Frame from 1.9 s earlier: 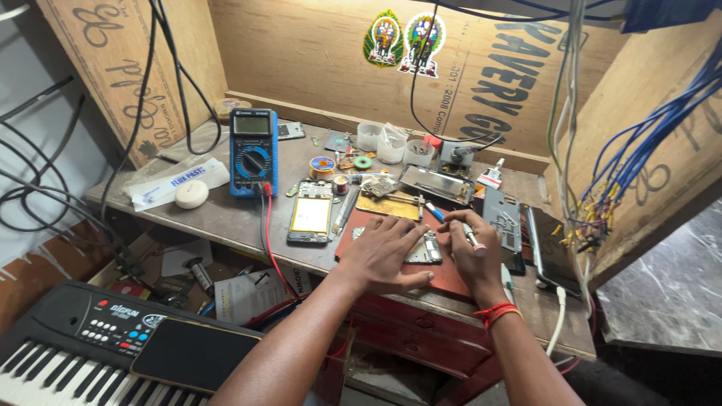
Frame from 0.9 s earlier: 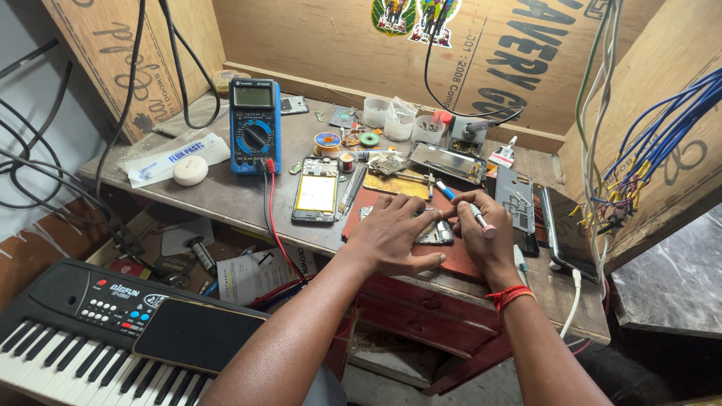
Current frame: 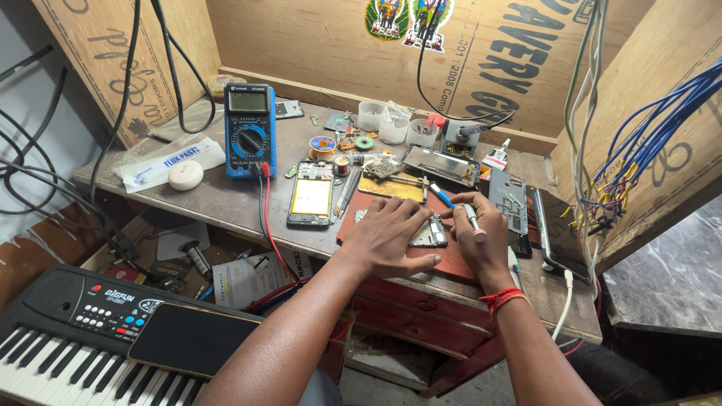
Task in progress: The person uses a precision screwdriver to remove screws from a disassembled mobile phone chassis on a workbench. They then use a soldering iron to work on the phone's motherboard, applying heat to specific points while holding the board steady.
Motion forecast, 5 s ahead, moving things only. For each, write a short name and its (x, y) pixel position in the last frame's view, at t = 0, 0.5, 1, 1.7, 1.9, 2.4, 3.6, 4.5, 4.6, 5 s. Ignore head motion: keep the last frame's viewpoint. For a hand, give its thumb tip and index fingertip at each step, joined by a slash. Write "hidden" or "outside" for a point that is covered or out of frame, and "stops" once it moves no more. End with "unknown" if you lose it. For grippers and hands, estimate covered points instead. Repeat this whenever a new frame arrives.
silver precision screwdriver with red-ringed cap: (473, 221) (467, 223) (476, 221) (480, 222) (485, 221) (499, 215) (473, 214) stops
right hand: (458, 206)/(452, 203) (455, 209)/(450, 204) (463, 205)/(458, 201) (468, 204)/(461, 201) (471, 203)/(464, 196) (476, 199)/(474, 208) (451, 199)/(448, 207) stops

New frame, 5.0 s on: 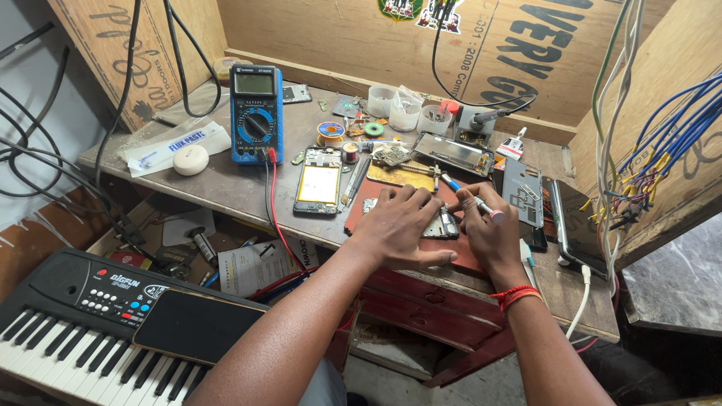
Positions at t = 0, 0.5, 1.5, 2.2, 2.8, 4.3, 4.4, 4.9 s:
silver precision screwdriver with red-ringed cap: (483, 206) (469, 209) (487, 209) (472, 214) (458, 220) (474, 208) stops
right hand: (459, 191)/(459, 198) (450, 195)/(453, 198) (465, 189)/(462, 197) (452, 196)/(455, 198) (446, 199)/(447, 196) (461, 200)/(471, 199) (459, 203)/(472, 201) (461, 207)/(473, 204)

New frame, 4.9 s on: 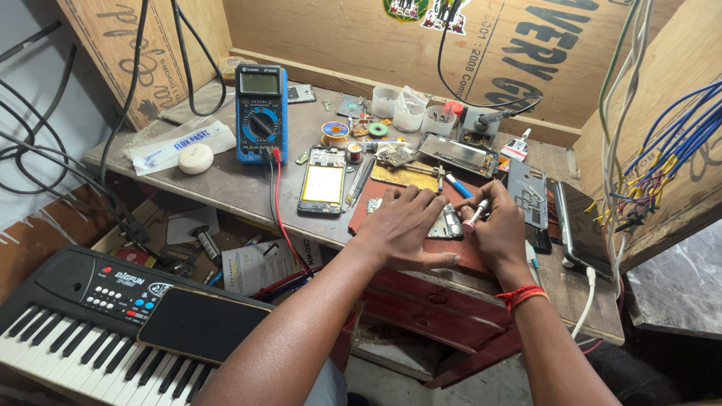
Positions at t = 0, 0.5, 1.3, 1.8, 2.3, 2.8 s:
silver precision screwdriver with red-ringed cap: (478, 212) (477, 214) (474, 217) (460, 218) (479, 210) (502, 205)
left hand: (455, 263)/(437, 200) (454, 264)/(438, 201) (454, 264)/(438, 201) (453, 264)/(438, 199) (454, 265)/(436, 202) (452, 265)/(447, 211)
right hand: (464, 208)/(476, 205) (463, 210)/(475, 206) (461, 210)/(473, 206) (463, 211)/(463, 206) (472, 202)/(476, 203) (492, 195)/(492, 194)

